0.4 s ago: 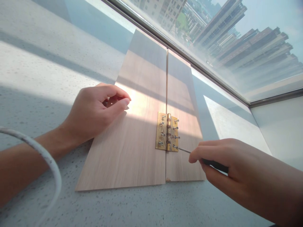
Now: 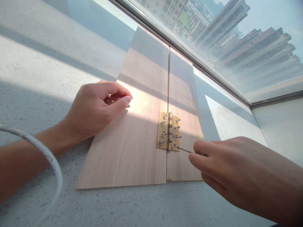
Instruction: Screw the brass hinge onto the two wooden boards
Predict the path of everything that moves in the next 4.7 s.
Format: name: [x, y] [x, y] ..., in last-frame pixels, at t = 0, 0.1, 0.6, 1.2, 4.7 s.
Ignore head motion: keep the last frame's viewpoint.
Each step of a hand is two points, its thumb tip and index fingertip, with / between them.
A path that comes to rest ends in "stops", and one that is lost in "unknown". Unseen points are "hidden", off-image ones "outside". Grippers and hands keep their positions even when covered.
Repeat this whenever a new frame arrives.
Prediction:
black-handled screwdriver: [203, 155] [201, 158] [197, 148] [195, 156] hidden
wide wooden board: [140, 111] [140, 111] [140, 111] [140, 111] [252, 122]
left hand: [129, 97]/[130, 102] [129, 96]/[130, 102] [129, 97]/[129, 103] [127, 95]/[128, 99] [280, 226]/outside
right hand: [210, 168]/[212, 181] [210, 171]/[214, 183] [190, 157]/[213, 156] [184, 152]/[210, 172] [197, 125]/[197, 125]

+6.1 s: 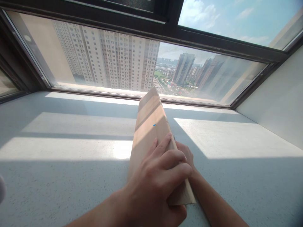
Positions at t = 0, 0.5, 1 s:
left hand: [173, 200]/[192, 179] [183, 204]/[197, 183] [162, 226]/[167, 162]

